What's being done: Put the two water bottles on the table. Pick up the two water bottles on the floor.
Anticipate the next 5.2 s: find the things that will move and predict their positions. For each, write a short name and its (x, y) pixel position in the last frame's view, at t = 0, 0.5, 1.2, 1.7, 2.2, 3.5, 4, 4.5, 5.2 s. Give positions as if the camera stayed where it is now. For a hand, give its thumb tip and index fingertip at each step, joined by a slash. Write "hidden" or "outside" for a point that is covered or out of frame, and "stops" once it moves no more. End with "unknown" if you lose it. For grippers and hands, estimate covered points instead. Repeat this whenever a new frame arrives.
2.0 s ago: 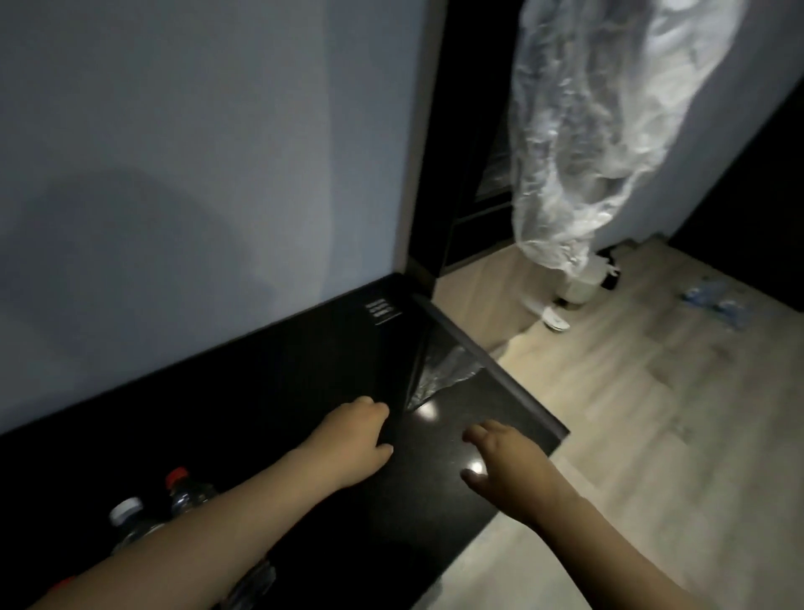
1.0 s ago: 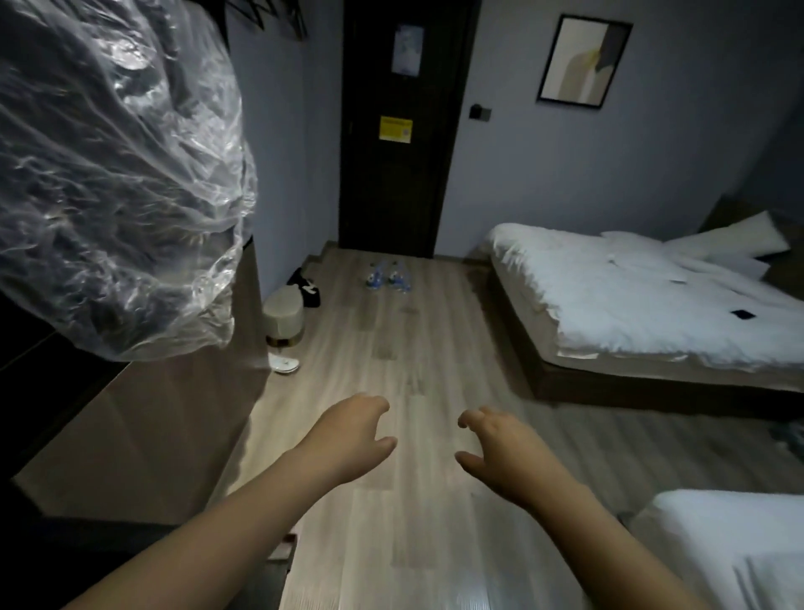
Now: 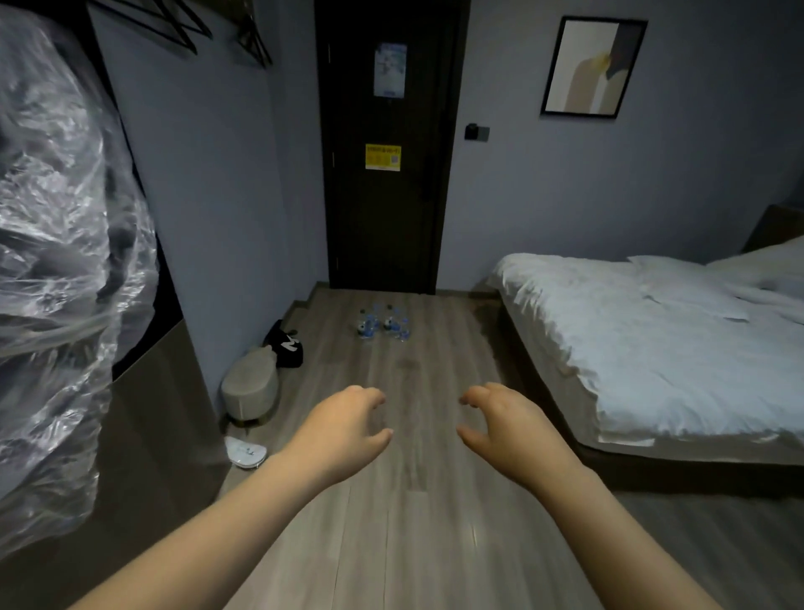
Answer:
left hand: (395, 422)/(388, 391) (380, 307)/(376, 295) (395, 250)/(390, 246) (380, 225)/(376, 224) (383, 214)/(381, 214) (371, 248)/(368, 249) (369, 285)/(366, 286) (369, 310)/(367, 308) (367, 314)/(364, 313)
right hand: (454, 420)/(454, 390) (416, 305)/(419, 293) (417, 252)/(417, 246) (398, 229)/(399, 225) (399, 218)/(400, 216) (386, 245)/(386, 245) (383, 283)/(383, 282) (380, 307)/(380, 304) (372, 309)/(374, 306)

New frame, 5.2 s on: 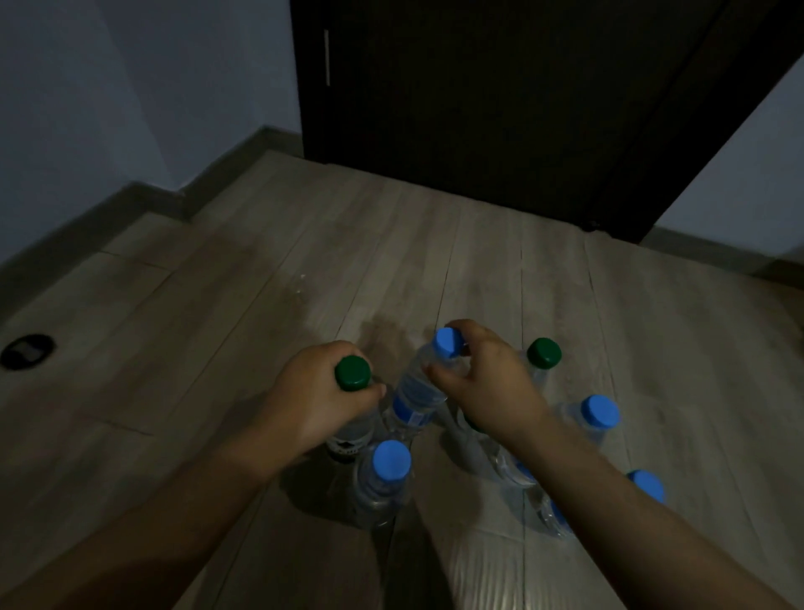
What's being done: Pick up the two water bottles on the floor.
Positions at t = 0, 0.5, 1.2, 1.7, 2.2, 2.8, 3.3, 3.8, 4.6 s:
green-capped water bottle with green and white label: (350, 416) (353, 411) (356, 29) hidden hidden hidden hidden hidden hidden
blue-capped water bottle with blue label: (423, 384) (424, 385) outside hidden hidden hidden hidden hidden hidden
left hand: (385, 389)/(371, 375) (386, 375)/(377, 377) outside unknown
right hand: (425, 357)/(442, 324) (424, 344)/(429, 347) outside unknown

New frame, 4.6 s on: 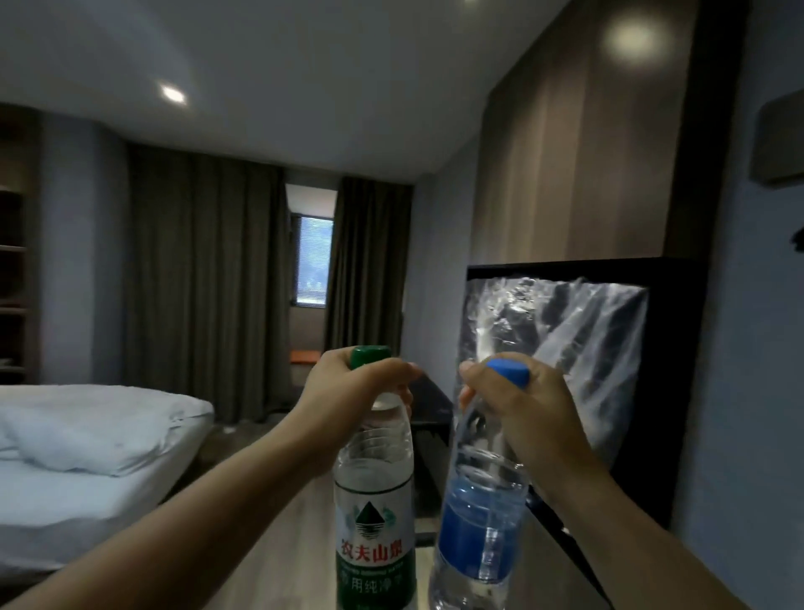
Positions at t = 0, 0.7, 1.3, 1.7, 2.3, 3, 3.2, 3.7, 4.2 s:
green-capped water bottle with green and white label: (374, 493) (251, 406) (298, 357) (297, 338) (309, 331) (312, 336) (314, 337) (331, 343) (344, 348)
blue-capped water bottle with blue label: (485, 497) (326, 403) (350, 356) (337, 339) (340, 331) (340, 338) (340, 339) (354, 346) (365, 353)
left hand: (418, 367)/(409, 380) (285, 334)/(281, 343) (318, 312)/(314, 319) (315, 303)/(311, 313) (322, 306)/(318, 314) (324, 318)/(321, 324) (326, 321)/(324, 325) (343, 329)/(341, 333) (357, 337)/(355, 340)
right hand: (463, 362)/(466, 392) (321, 325)/(324, 345) (343, 308)/(346, 318) (333, 303)/(335, 312) (339, 307)/(340, 314) (342, 319)/(342, 324) (343, 322)/(343, 326) (359, 332)/(358, 335) (372, 340)/(371, 343)

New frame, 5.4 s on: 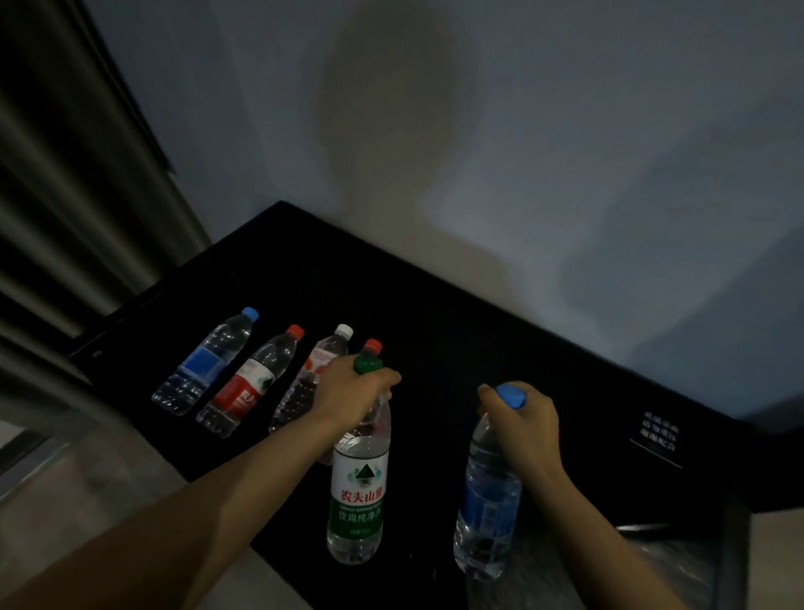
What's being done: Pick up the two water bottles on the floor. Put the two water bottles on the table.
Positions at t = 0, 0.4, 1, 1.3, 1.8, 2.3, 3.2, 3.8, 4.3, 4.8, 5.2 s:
green-capped water bottle with green and white label: (359, 465) (385, 414) (392, 401) (394, 401) (386, 398) (386, 398) (381, 399) (381, 399) hidden hidden hidden
blue-capped water bottle with blue label: (491, 487) (492, 475) (467, 456) (445, 435) (431, 438) (429, 436) (445, 441) (445, 441) (445, 441) hidden hidden
left hand: (396, 373)/(384, 382) (421, 360)/(411, 372) (430, 357)/(416, 359) (427, 357)/(414, 353) (424, 359)/(408, 349) (420, 362)/(407, 354) (424, 407)/(423, 376) (511, 548)/(536, 502) outside unknown
right hand: (481, 388)/(486, 408) (492, 394)/(494, 409) (471, 384)/(473, 392) (462, 368)/(464, 374) (453, 371)/(467, 384) (457, 374)/(477, 388) (466, 458)/(492, 444) outside outside unknown

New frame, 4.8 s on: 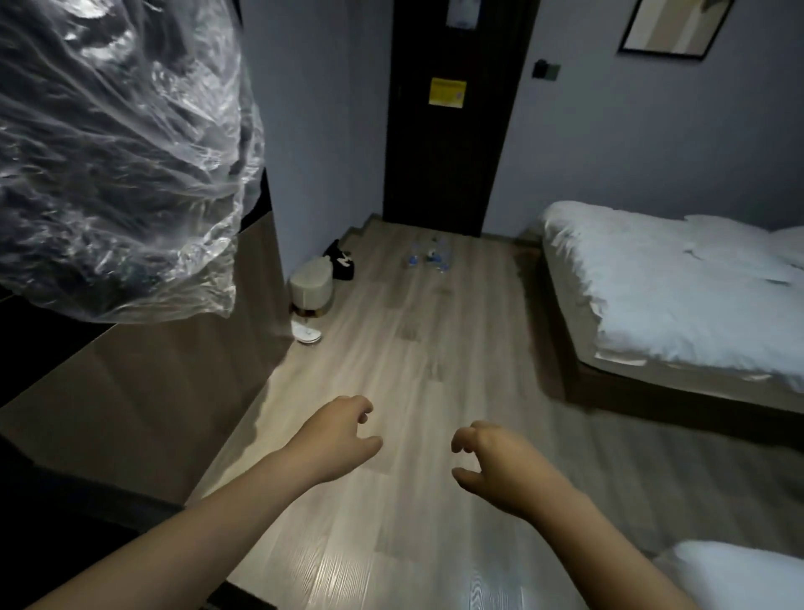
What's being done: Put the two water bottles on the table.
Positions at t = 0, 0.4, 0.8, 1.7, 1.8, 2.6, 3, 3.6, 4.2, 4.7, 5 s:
left hand: (382, 433)/(373, 403) (407, 336)/(404, 317) (401, 272)/(401, 263) (420, 196)/(417, 194) (414, 189)/(412, 187) (422, 167)/(419, 167) (420, 158)/(418, 159) (428, 156)/(426, 158) (430, 170)/(427, 172) (418, 210)/(415, 211) (416, 236)/(412, 237)
right hand: (448, 462)/(448, 440) (453, 334)/(454, 322) (450, 260)/(451, 254) (452, 192)/(453, 190) (446, 186)/(448, 185) (444, 172)/(445, 171) (440, 165)/(441, 165) (446, 159)/(447, 160) (445, 171)/(445, 173) (433, 209)/(433, 211) (431, 231)/(432, 230)

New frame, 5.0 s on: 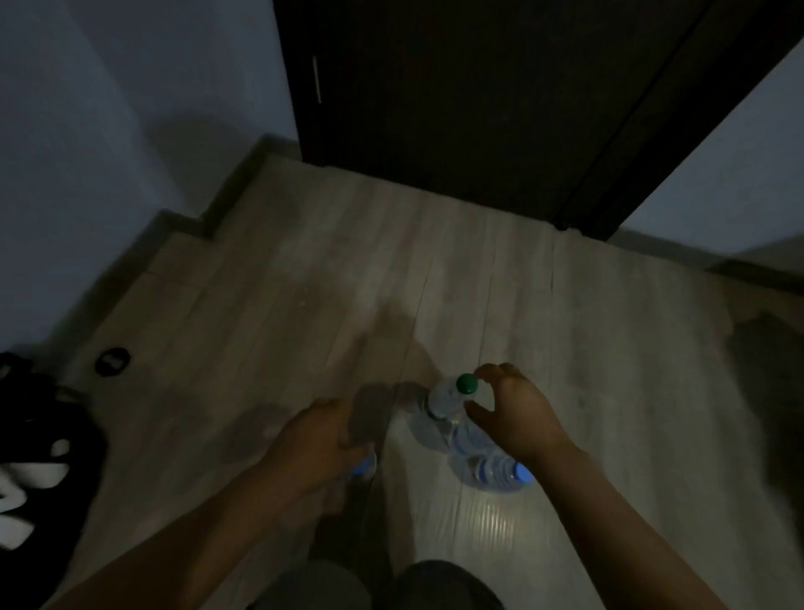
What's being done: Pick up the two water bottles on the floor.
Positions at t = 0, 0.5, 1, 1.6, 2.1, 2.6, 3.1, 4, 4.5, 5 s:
blue-capped water bottle with blue label: (362, 463) (362, 463) (359, 458) (351, 414) (309, 236) hidden hidden hidden hidden hidden
green-capped water bottle with green and white label: (450, 396) (450, 396) (451, 395) (454, 362) (526, 135) hidden hidden hidden hidden hidden
left hand: (368, 446)/(349, 416) (389, 454)/(380, 422) (379, 459)/(378, 454) (367, 376)/(360, 386) (338, 66)/(313, 107) unknown
right hand: (465, 401)/(471, 373) (451, 399)/(461, 364) (455, 386)/(465, 375) (465, 326)/(460, 321) outside unknown

